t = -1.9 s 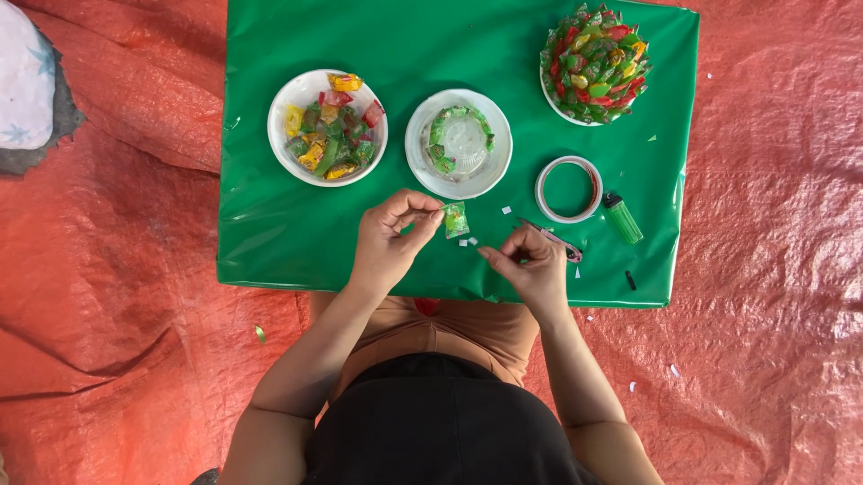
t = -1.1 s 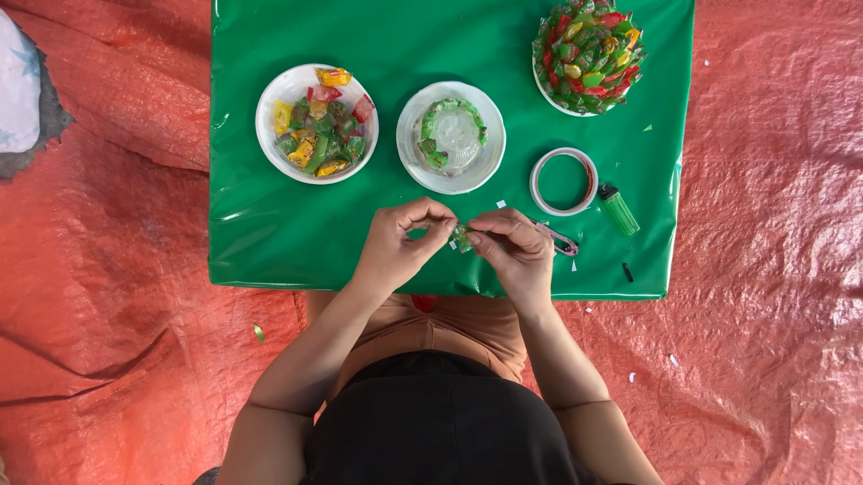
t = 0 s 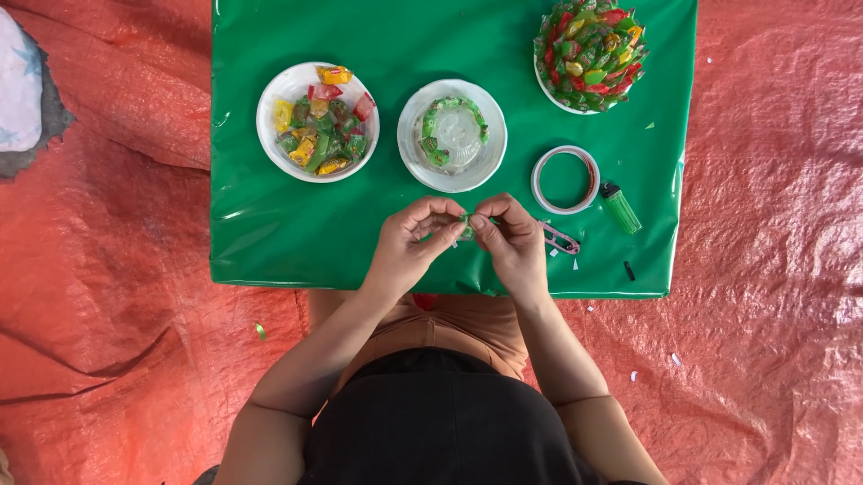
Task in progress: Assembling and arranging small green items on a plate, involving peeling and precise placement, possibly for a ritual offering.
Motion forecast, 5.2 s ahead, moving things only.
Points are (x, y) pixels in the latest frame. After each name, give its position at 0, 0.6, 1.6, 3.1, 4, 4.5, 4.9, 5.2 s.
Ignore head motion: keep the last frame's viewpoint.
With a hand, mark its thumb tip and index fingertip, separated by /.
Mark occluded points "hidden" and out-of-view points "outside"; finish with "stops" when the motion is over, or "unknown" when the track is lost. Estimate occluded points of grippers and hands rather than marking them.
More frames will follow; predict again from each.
green wrapped candy: (467, 228) (461, 230) (460, 234) (474, 209) (471, 229) (454, 219) stops
pink thread snips: (557, 240) (557, 240) (557, 240) (557, 240) (557, 240) (548, 226) (569, 234) (628, 238)
left hand: (463, 229)/(463, 214) (458, 229)/(457, 215) (453, 220)/(458, 202) (390, 482)/(385, 460) (461, 233)/(467, 222) (439, 221)/(444, 207) (511, 219)/(510, 207) (567, 209)/(564, 204)
right hand: (472, 216)/(475, 221) (468, 224)/(470, 221) (472, 215)/(471, 225) (492, 202)/(492, 199) (483, 228)/(483, 225) (543, 231)/(560, 214) (567, 235)/(575, 236) (631, 240)/(632, 221)

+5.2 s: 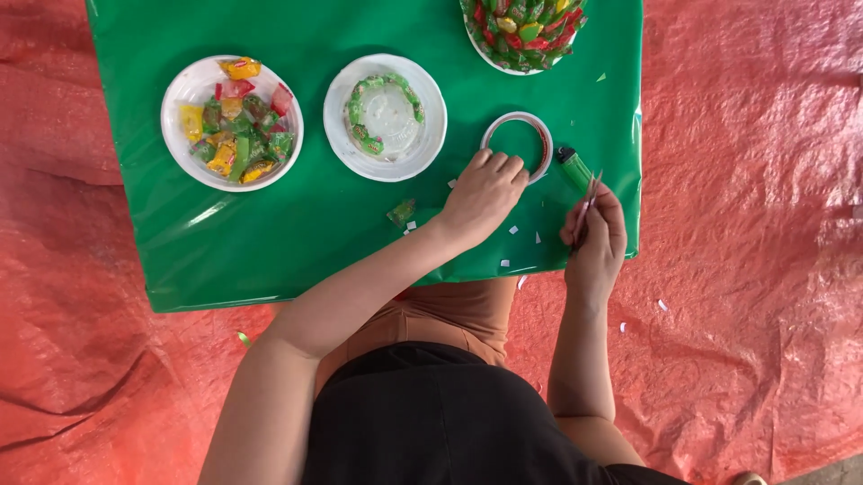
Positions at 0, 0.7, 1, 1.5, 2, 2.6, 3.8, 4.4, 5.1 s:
pink thread snips: (587, 209) (520, 211) (512, 213) (501, 206) (501, 205) (521, 208) (527, 222) stops
roll of white tape: (516, 147) (476, 184) (469, 177) (474, 177) (480, 176) (480, 165) stops
small piece of white tape: hidden hidden hidden hidden hidden (516, 201) (441, 212) (445, 207) (425, 216)
left hand: (522, 184)/(518, 180) (474, 217)/(471, 201) (467, 208)/(463, 199) (472, 212)/(467, 204) (476, 211)/(472, 203) (492, 201)/(494, 188) (395, 218)/(404, 191) (416, 220)/(405, 208) (405, 218)/(408, 197)
right hand: (590, 209)/(589, 189) (494, 196)/(502, 195) (516, 225)/(521, 174) (492, 212)/(497, 187) (497, 213)/(499, 195) (516, 216)/(523, 199) (442, 208)/(450, 207) (451, 216)/(453, 209) (433, 212)/(432, 210)

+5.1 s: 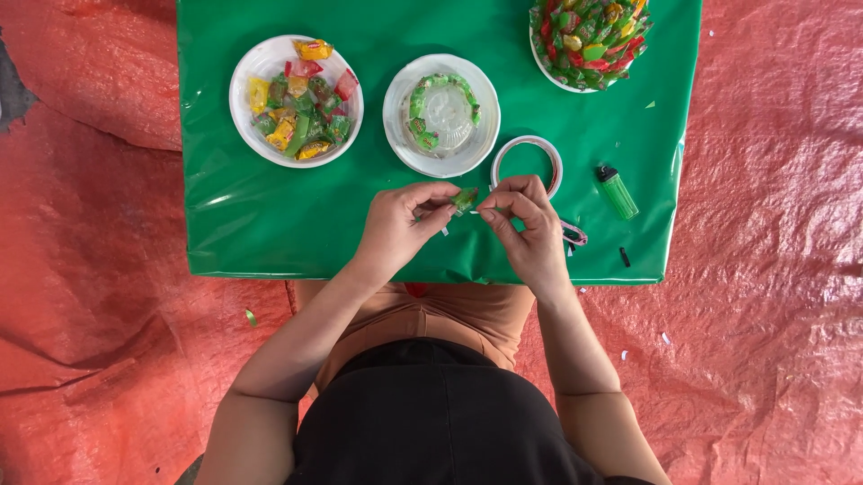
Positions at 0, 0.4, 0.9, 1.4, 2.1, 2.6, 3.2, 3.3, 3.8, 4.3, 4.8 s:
green wrapped candy: (464, 201) (467, 198) (464, 191) (471, 186) (469, 188) (473, 183) (472, 186) (472, 183) (466, 180) (462, 185) (458, 183)
left hand: (451, 211)/(457, 192) (453, 210)/(461, 191) (453, 208)/(456, 183) (457, 204)/(466, 180) (461, 208)/(465, 184) (465, 206)/(465, 180) (467, 199)/(471, 178) (464, 197)/(468, 175) (456, 200)/(448, 142) (465, 204)/(452, 153) (457, 206)/(450, 149)
right hand: (483, 208)/(483, 206) (481, 202)/(479, 201) (478, 201)/(480, 197) (481, 194)/(483, 193) (478, 190)/(482, 194) (481, 186)/(506, 156) (480, 189)/(492, 145) (488, 183)/(494, 142) (475, 199)/(471, 193) stops

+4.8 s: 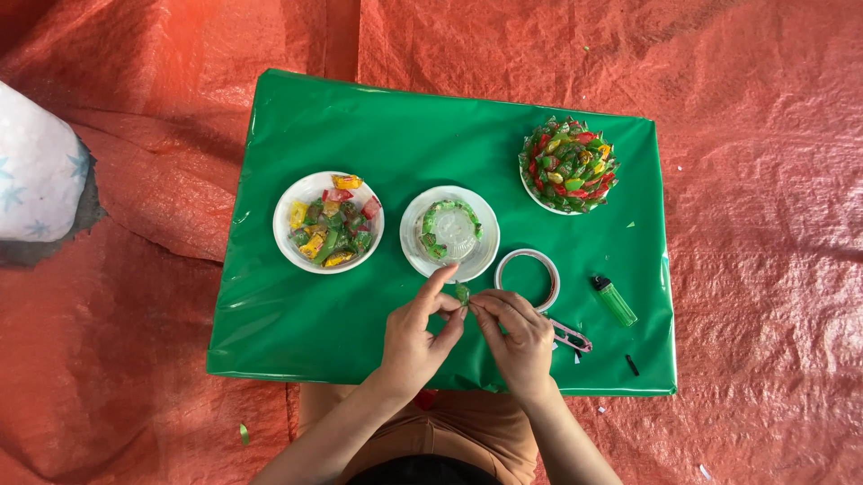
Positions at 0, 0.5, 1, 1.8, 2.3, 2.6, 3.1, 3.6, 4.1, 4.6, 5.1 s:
left hand: (460, 313)/(454, 264) (458, 309)/(442, 257) (456, 313)/(443, 263) (456, 314)/(446, 265) (456, 314)/(445, 264) (458, 314)/(445, 264) (457, 315)/(449, 268) (459, 318)/(451, 267) (459, 308)/(457, 293) (461, 309)/(455, 299) (463, 313)/(457, 303)
right hand: (474, 303)/(472, 300) (472, 309)/(470, 300) (472, 304)/(468, 303) (471, 306)/(469, 303) (470, 305)/(468, 304) (473, 305)/(469, 305) (485, 302)/(480, 286) (471, 308)/(470, 300) (481, 310)/(495, 284) (473, 305)/(476, 305) (475, 303)/(475, 303)

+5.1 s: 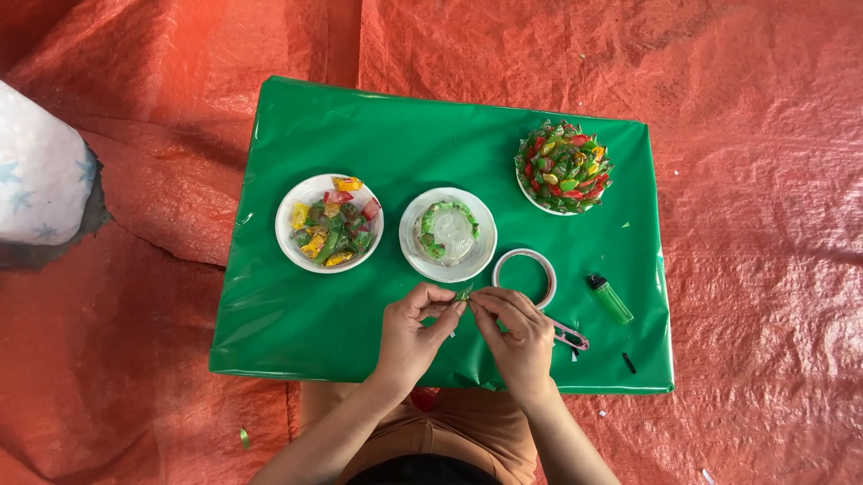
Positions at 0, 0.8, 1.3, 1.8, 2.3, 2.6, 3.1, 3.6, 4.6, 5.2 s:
green wrapped candy: (464, 294) (462, 294) (461, 290) (460, 286) (462, 285) (461, 287) (464, 292) (481, 334) (485, 318) (480, 312)
left hand: (461, 310)/(455, 301) (461, 308)/(454, 300) (460, 305)/(453, 299) (458, 300)/(451, 293) (459, 301)/(454, 293) (457, 303)/(449, 294) (454, 299)/(449, 292) (472, 331)/(483, 317) (472, 322)/(468, 319) (468, 321)/(460, 324)
right hand: (471, 299)/(472, 299) (470, 300)/(470, 301) (472, 296)/(470, 294) (468, 298)/(467, 295) (468, 294)/(470, 294) (473, 294)/(473, 296) (571, 290)/(563, 289) (489, 329)/(472, 310) (492, 325)/(492, 317) (487, 320)/(491, 316)

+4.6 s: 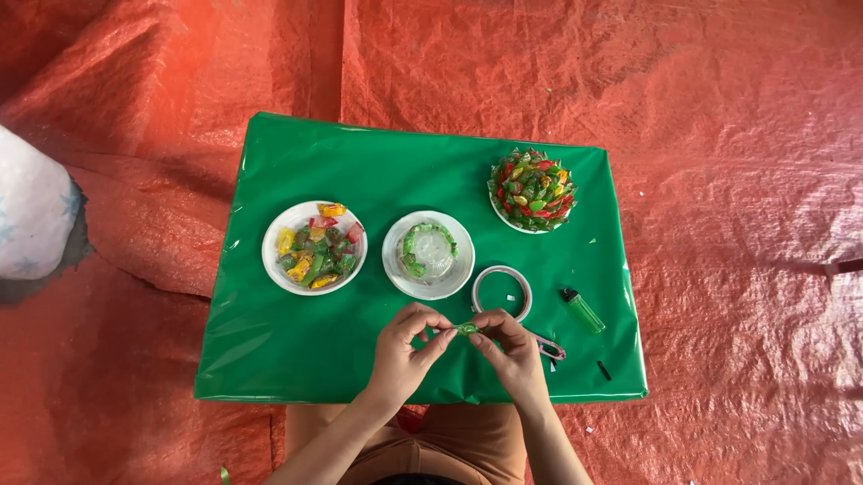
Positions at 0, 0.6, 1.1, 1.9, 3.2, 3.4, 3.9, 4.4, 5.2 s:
green wrapped candy: (465, 329) (461, 324) (448, 288) (432, 272) hidden hidden hidden hidden hidden
left hand: (453, 333)/(449, 330) (450, 333)/(442, 336) (416, 304)/(405, 290) (416, 284)/(399, 255) (422, 280)/(395, 230) (429, 279)/(399, 217) (432, 274)/(399, 211) (431, 274)/(400, 212) (419, 285)/(401, 219)
right hand: (473, 336)/(472, 328) (468, 332)/(472, 327) (451, 293)/(452, 285) (436, 275)/(437, 270) (440, 276)/(459, 254) (440, 276)/(467, 225) (438, 273)/(455, 218) (436, 273)/(451, 224) (467, 259)/(469, 248)

